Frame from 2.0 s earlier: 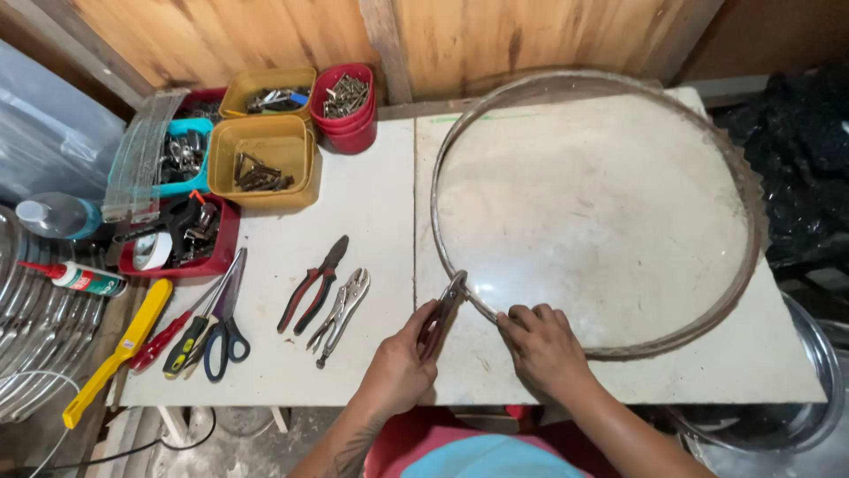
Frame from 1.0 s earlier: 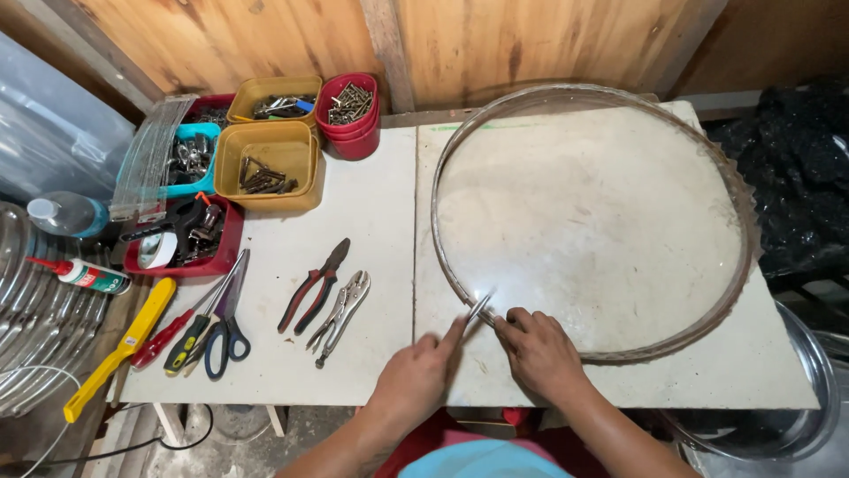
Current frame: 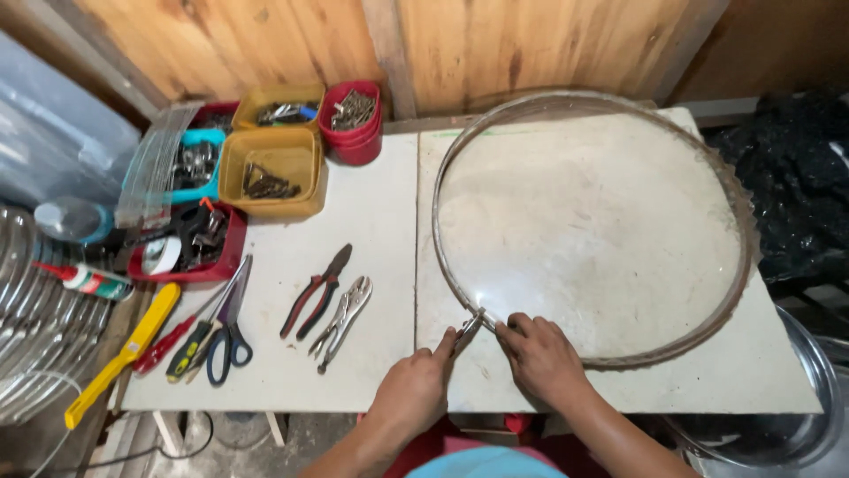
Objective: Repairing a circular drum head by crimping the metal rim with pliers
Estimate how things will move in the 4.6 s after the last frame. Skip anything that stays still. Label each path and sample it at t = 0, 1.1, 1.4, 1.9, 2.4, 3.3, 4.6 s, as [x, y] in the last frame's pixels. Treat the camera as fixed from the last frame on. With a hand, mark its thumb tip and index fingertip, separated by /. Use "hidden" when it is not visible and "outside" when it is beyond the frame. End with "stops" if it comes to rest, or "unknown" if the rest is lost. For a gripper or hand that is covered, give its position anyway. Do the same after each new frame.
clear drum head with metal rim: [593, 230] [589, 232] [591, 230] [611, 238] [621, 233] [637, 223] [618, 230]
red-handled slip-joint pliers: [463, 337] [384, 307] stops
silver locking pliers: [342, 321] [342, 321] [342, 321] [342, 321] [342, 317] [272, 308] [507, 370]
left hand: [433, 380]/[452, 328] [468, 332]/[476, 312] [479, 318]/[476, 315] [520, 336]/[511, 337] [331, 354]/[325, 328] [308, 335]/[305, 304] [499, 414]/[516, 356]
right hand: [506, 344]/[497, 324] [503, 344]/[497, 326] [521, 356]/[520, 341] [540, 335]/[529, 352] [549, 333]/[548, 347] [572, 309]/[570, 317] [541, 328]/[538, 343]

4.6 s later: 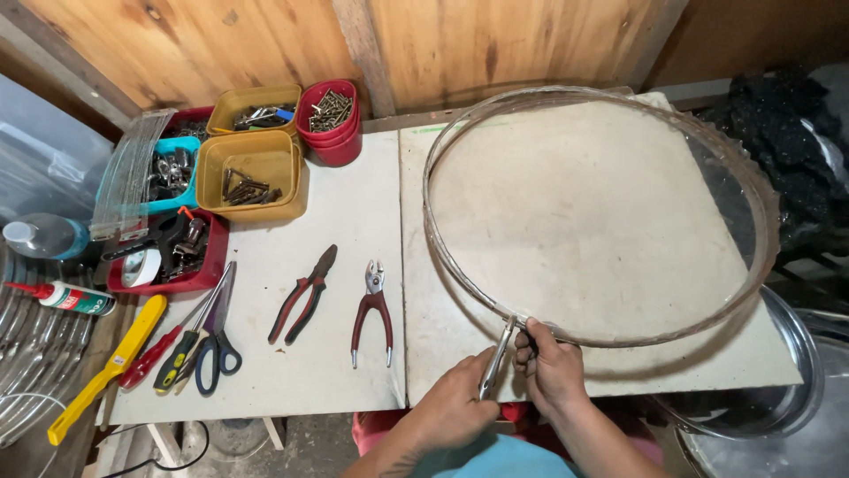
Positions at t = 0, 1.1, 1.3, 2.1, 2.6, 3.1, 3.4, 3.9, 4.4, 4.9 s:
clear drum head with metal rim: [600, 216] [592, 217] [589, 214] [592, 200] [581, 204] [582, 206] [575, 213] [576, 213] [572, 216] [570, 221]
red-handled slip-joint pliers: [373, 305] [373, 305] [373, 305] [373, 305] [372, 302] [422, 358] [447, 366] [448, 364] [450, 368] [463, 368]
silver locking pliers: [496, 361] [497, 365] [491, 362] [502, 339] [496, 357] [489, 357] [490, 364] [487, 363] [485, 364] [495, 379]
left hand: [489, 405]/[505, 347] [499, 411]/[513, 365] [496, 399]/[491, 380] [508, 350]/[489, 359] [380, 344]/[364, 326] [428, 383]/[419, 394] [431, 403]/[432, 402] [435, 399]/[444, 403] [438, 400]/[463, 378] [452, 394]/[475, 387]
right hand: [530, 318]/[527, 333] [522, 326]/[510, 342] [490, 358]/[492, 373] [477, 416]/[461, 413] [459, 443]/[465, 434] [449, 429]/[452, 430] [452, 445]/[454, 447] [450, 438]/[452, 446] [451, 447]/[452, 451] [446, 451]/[445, 455]

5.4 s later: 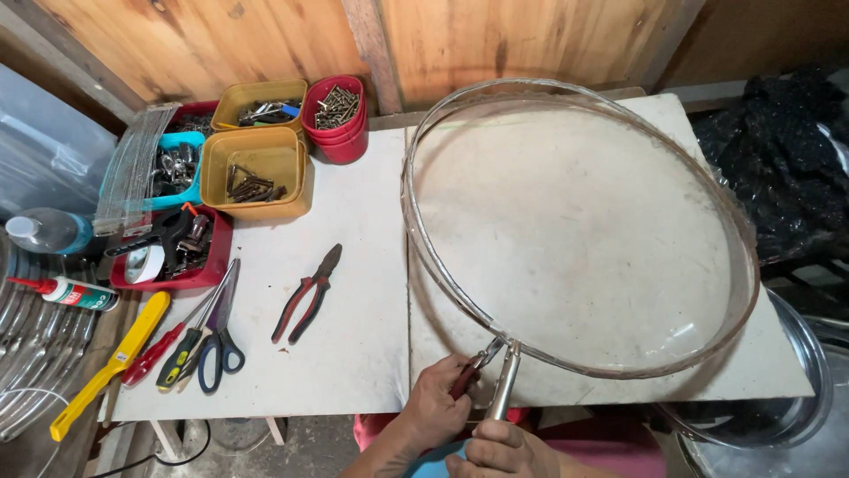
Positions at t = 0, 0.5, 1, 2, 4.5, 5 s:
red-handled slip-joint pliers: [470, 373] [468, 372] [441, 371] [460, 361] [485, 376] [464, 378]
silver locking pliers: [503, 388] [501, 386] [491, 368] [488, 369] [524, 392] [500, 377]
left hand: [457, 393]/[476, 390] [454, 394]/[463, 396] [433, 406]/[429, 411] [454, 390]/[442, 396] [472, 400]/[486, 392] [453, 413]/[453, 415]
right hand: [461, 460]/[452, 460] [453, 456]/[449, 456] [444, 444]/[451, 445] [445, 439]/[445, 441] [496, 459]/outside [452, 446]/[466, 457]

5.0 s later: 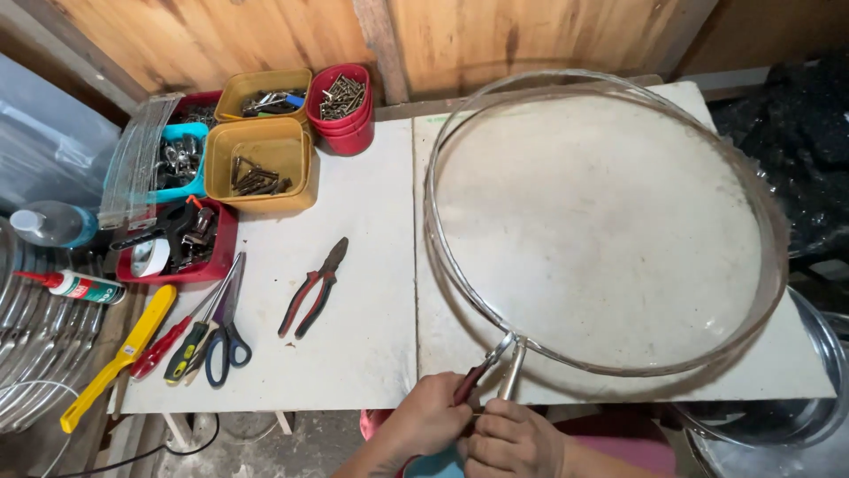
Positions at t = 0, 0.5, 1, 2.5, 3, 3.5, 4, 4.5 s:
clear drum head with metal rim: [606, 223] [602, 217] [601, 217] [604, 207] stops
red-handled slip-joint pliers: [474, 377] [468, 372] [464, 368] [388, 333] stops
silver locking pliers: [511, 377] [501, 370] [499, 368] [491, 365] [509, 371] stops
left hand: [461, 411]/[461, 414] [460, 401]/[451, 407] [456, 391]/[449, 402] [487, 419]/[495, 398] [502, 424]/[518, 396] [499, 415]/[523, 380] [502, 404]/[516, 394] [505, 408]/[524, 389]
right hand: [461, 448]/[475, 458] [456, 449]/[460, 448] [453, 445]/[459, 443] [535, 327]/[531, 341] stops

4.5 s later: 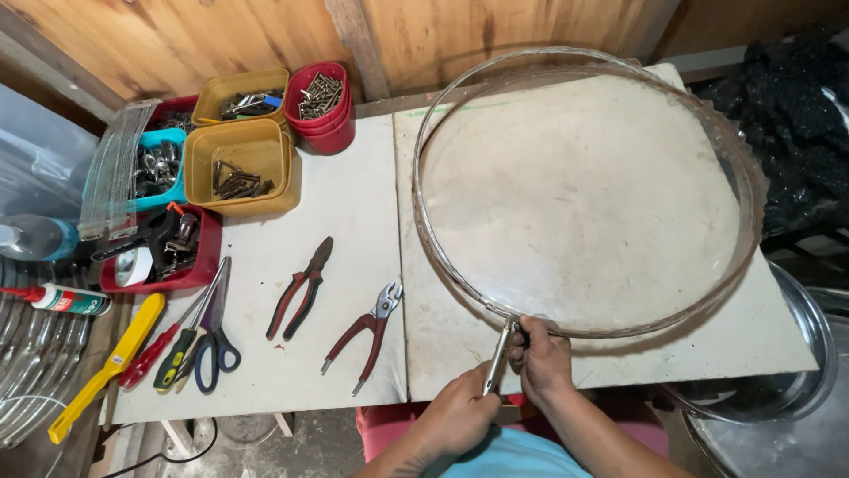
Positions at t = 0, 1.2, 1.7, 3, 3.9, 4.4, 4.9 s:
clear drum head with metal rim: [588, 193] [589, 194] [590, 194] [584, 217] [581, 218] stops
red-handled slip-joint pliers: [370, 329] [370, 329] [370, 329] [468, 375] stops
silver locking pliers: [497, 360] [500, 359] [488, 375] [510, 400] stops
left hand: [489, 398]/[509, 378] [498, 388]/[493, 389] [427, 348]/[398, 317] [475, 394]/[493, 370] [472, 393]/[491, 369] [474, 397]/[482, 348] [467, 397]/[480, 367]
right hand: [523, 315]/[519, 326] [523, 315]/[517, 327] [521, 315]/[512, 330] [543, 342]/[525, 333] [543, 346]/[527, 337] stops

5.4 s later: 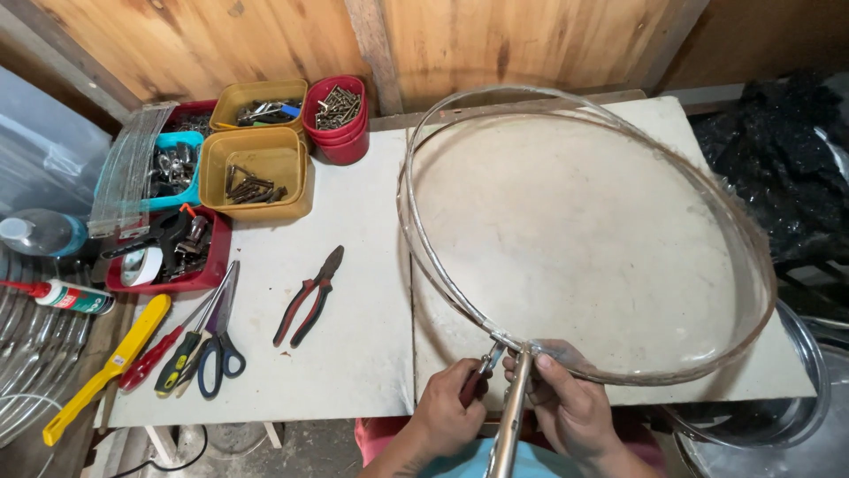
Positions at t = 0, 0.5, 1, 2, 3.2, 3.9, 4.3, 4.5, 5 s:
red-handled slip-joint pliers: [479, 376] [440, 381] [454, 378] [460, 383] [451, 373] [384, 313] stops
silver locking pliers: [511, 417] [482, 406] [479, 409] [474, 409] [483, 408] [508, 374] [506, 369] [506, 367] [434, 377]
left hand: [473, 401]/[485, 378] [435, 428]/[430, 418] [447, 417]/[454, 408] [452, 418]/[456, 420] [443, 406]/[441, 406] [402, 357]/[396, 327] [418, 382]/[416, 360] [432, 392]/[429, 371] [429, 375]/[446, 387]
right hand: [542, 357]/[529, 349] [515, 349]/[507, 342] [513, 354]/[503, 354] [513, 355]/[503, 350] [522, 348]/[511, 350] [477, 443]/[486, 439] [476, 435]/[485, 434] [477, 431]/[487, 432] [409, 452]/[385, 455]

